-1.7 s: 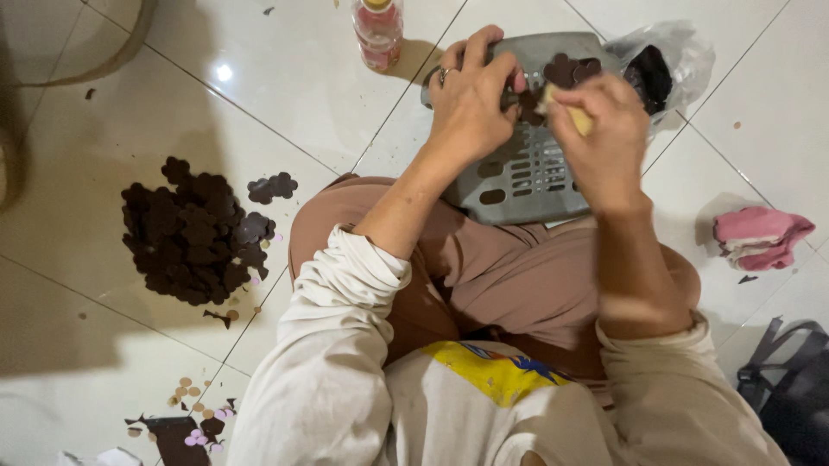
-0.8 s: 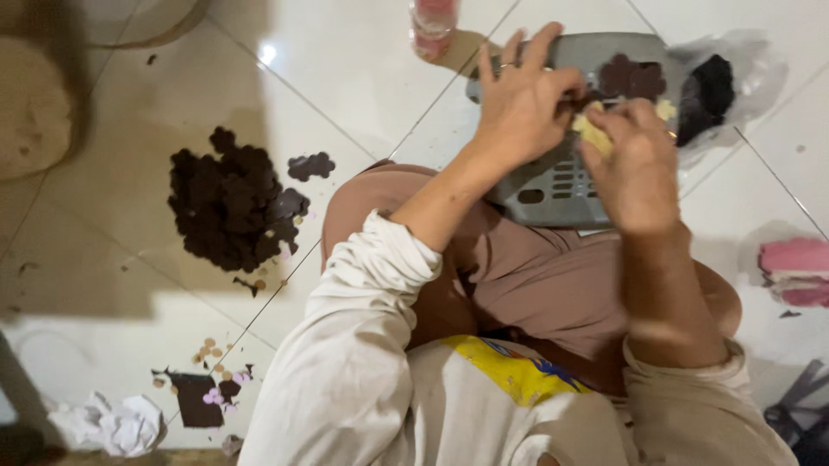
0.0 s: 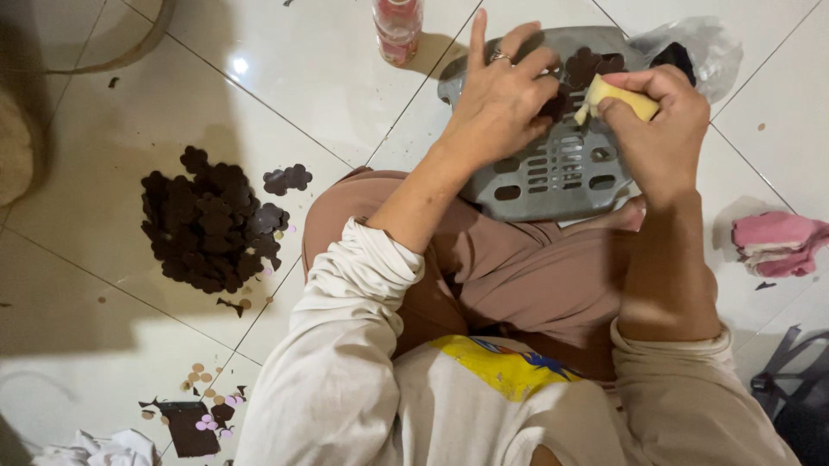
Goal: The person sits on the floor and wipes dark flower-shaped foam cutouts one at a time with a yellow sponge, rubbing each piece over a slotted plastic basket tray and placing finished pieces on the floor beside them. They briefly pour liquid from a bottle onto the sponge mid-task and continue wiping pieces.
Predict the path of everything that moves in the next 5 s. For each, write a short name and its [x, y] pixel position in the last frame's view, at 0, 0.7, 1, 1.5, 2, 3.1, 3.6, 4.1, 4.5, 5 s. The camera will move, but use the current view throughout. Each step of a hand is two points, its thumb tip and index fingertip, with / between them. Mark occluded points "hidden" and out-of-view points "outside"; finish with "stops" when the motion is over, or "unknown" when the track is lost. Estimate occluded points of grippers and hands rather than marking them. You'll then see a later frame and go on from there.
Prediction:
yellow sponge: [619, 98] [621, 92] [624, 90] [614, 86] [550, 97] [564, 118] [559, 105] [541, 83] [549, 111] [564, 100]
dark foam flower cutout: [557, 104] [562, 98] [566, 96] [556, 95] [531, 95] [544, 93] [539, 98] [531, 97] [536, 91] [539, 98]
left hand: [541, 120]/[543, 100] [543, 100]/[538, 105] [549, 102]/[544, 101] [545, 81]/[530, 89] [530, 93]/[533, 69] [527, 97]/[531, 69] [525, 91]/[534, 63] [525, 91]/[535, 48] [523, 88]/[537, 51] [525, 92]/[541, 57]
right hand: [611, 106]/[611, 90] [611, 102]/[611, 79] [617, 97]/[617, 79] [604, 94]/[609, 75] [543, 106]/[545, 79] [553, 111]/[552, 103] [554, 98]/[550, 88] [541, 86]/[536, 60] [539, 104]/[538, 89] [555, 99]/[554, 90]

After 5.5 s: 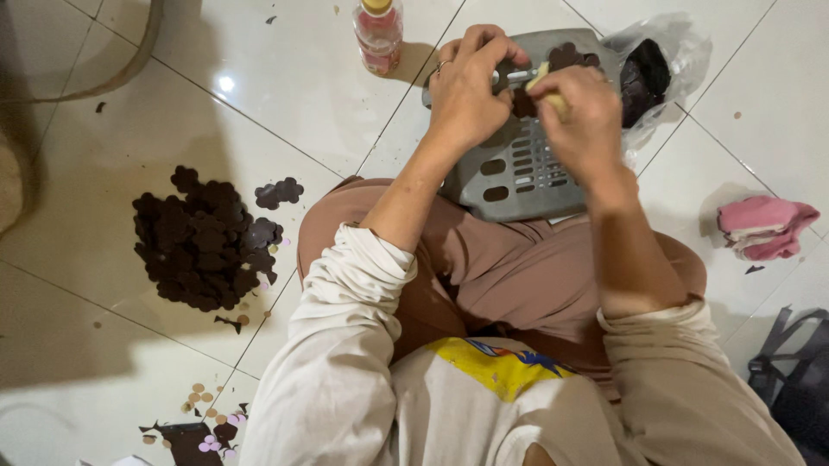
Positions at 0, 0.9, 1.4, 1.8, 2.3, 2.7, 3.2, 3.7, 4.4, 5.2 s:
yellow sponge: [548, 93] [532, 109] [546, 111] [536, 115] [527, 94] [551, 92] [636, 69] [602, 82] [602, 84] [592, 102]
dark foam flower cutout: [523, 101] [522, 92] [525, 94] [527, 93] [526, 98] [526, 102] [530, 93] [521, 88] [510, 69] [512, 76]
dark foam flower cutout: [588, 62] [588, 62] [588, 62] [588, 62] [588, 62] [588, 62] hidden hidden hidden [560, 102]
left hand: [506, 96]/[521, 62] [508, 98]/[519, 62] [508, 94]/[521, 61] [512, 97]/[523, 63] [513, 95]/[524, 57] [504, 96]/[521, 57] [536, 109]/[540, 75] [521, 88]/[514, 75] [521, 92]/[520, 52] [525, 96]/[526, 70]
right hand: [541, 97]/[535, 94] [526, 106]/[524, 111] [543, 108]/[537, 107] [534, 116]/[529, 120] [529, 107]/[522, 106] [539, 92]/[541, 87] [626, 65]/[644, 46] [587, 95]/[598, 55] [586, 95]/[600, 68] [572, 109]/[582, 91]

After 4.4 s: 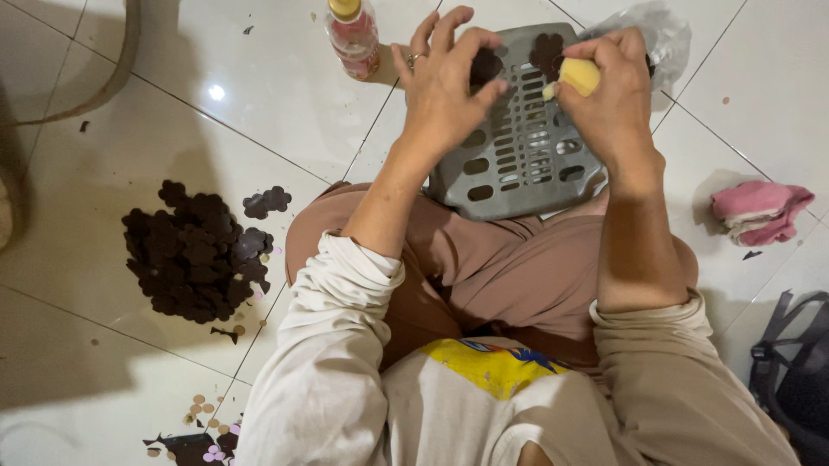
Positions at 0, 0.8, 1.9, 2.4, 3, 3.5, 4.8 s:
yellow sponge: [578, 76] [568, 95] [517, 106] [516, 106] hidden hidden hidden
dark foam flower cutout: hidden [535, 96] [505, 98] [503, 98] [483, 93] [480, 101] [498, 99]
left hand: [497, 88]/[493, 48] [501, 92]/[500, 66] [499, 101]/[492, 99] [496, 103]/[489, 101] [494, 100]/[490, 93] [492, 111]/[490, 99] [497, 103]/[491, 102]
right hand: [562, 88]/[574, 61] [548, 103]/[557, 84] [522, 95]/[523, 89] [518, 93]/[518, 86] [522, 117]/[519, 111] [520, 117]/[518, 109] [523, 85]/[517, 81]

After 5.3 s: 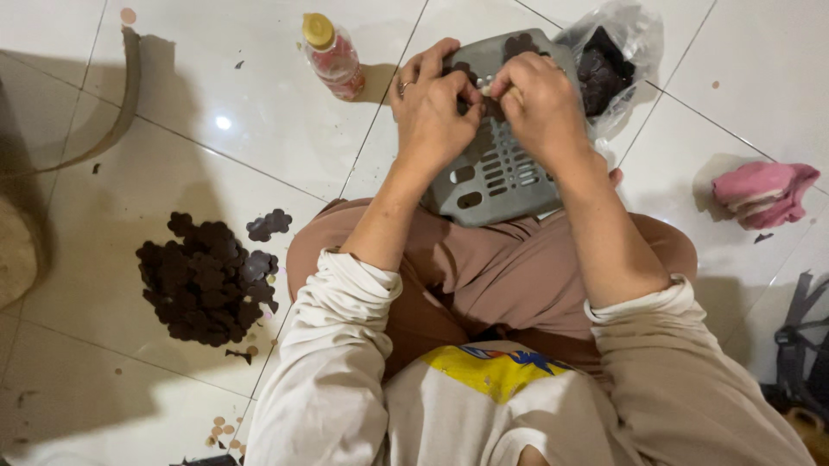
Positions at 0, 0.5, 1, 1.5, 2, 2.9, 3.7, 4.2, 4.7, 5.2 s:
yellow sponge: hidden hidden hidden hidden hidden [495, 121] [491, 109] [511, 138] [490, 99] [488, 113]
dark foam flower cutout: [474, 105] [469, 112] [464, 111] [474, 113] [463, 110] [473, 115] [479, 106] [495, 108] [474, 110] [465, 118]
left hand: [475, 109]/[467, 105] [466, 124]/[472, 109] [469, 133]/[461, 110] [474, 125]/[466, 123] [456, 120]/[449, 132] [483, 114]/[475, 115] [482, 106]/[472, 94] [474, 108]/[465, 101] [473, 108]/[465, 99] [469, 113]/[460, 107]
right hand: [507, 88]/[501, 87] [505, 98]/[501, 93] [512, 93]/[507, 80] [522, 97]/[524, 68] [523, 103]/[524, 92] [492, 107]/[499, 97] [492, 107]/[492, 96] [505, 144]/[504, 138] [496, 113]/[488, 96] [496, 126]/[490, 112]

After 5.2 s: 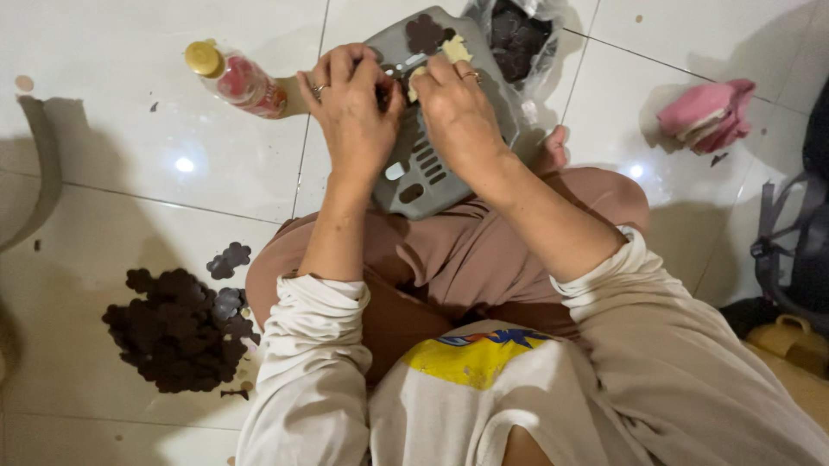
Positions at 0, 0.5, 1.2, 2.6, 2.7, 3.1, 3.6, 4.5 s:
yellow sponge: [416, 83] [417, 88] [447, 99] hidden hidden hidden [481, 45] [495, 18]
dark foam flower cutout: [394, 93] [390, 99] [420, 83] [413, 78] [417, 75] [430, 78] [429, 94] [292, 205]
left hand: [397, 88]/[384, 83] [395, 90]/[383, 94] [399, 87]/[388, 84] [397, 70]/[395, 70] [399, 73]/[399, 74] [417, 87]/[418, 74] [425, 105]/[425, 84] [385, 89]/[377, 66]
right hand: [428, 95]/[418, 82] [433, 104]/[422, 90] [446, 96]/[442, 88] [424, 111]/[405, 86] [429, 123]/[405, 93] [426, 126]/[416, 119] [497, 31]/[485, 19] outside

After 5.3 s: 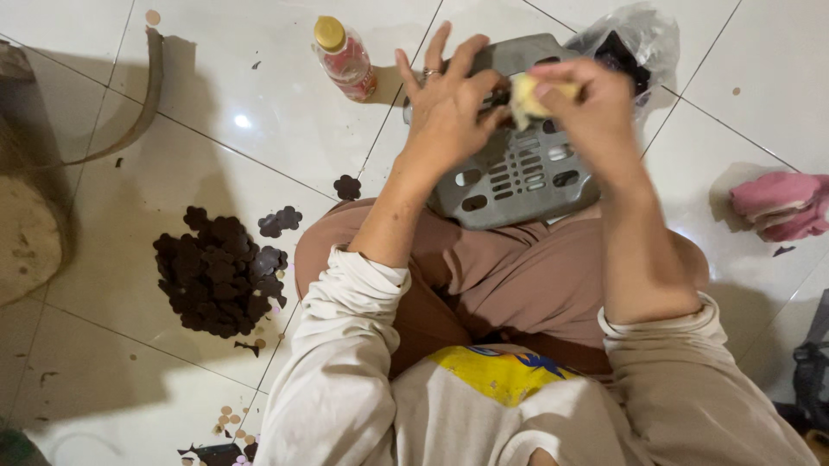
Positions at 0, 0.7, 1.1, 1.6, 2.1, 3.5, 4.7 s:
yellow sponge: [538, 96] [535, 98] [544, 113] [507, 102] [500, 109] [554, 121] [535, 102]
dark foam flower cutout: [500, 95] [509, 112] [511, 112] [496, 112] [490, 118] [511, 112] [506, 111]
left hand: [500, 118]/[498, 95] [494, 112]/[494, 89] [494, 112]/[492, 90] [491, 112]/[493, 91] [490, 116]/[492, 96] [486, 109]/[496, 100] [501, 100]/[490, 104]
right hand: [541, 88]/[537, 70] [522, 99]/[525, 89] [538, 116]/[541, 110] [506, 119]/[502, 97] [497, 133]/[493, 114] [543, 115]/[541, 113] [528, 99]/[530, 84]

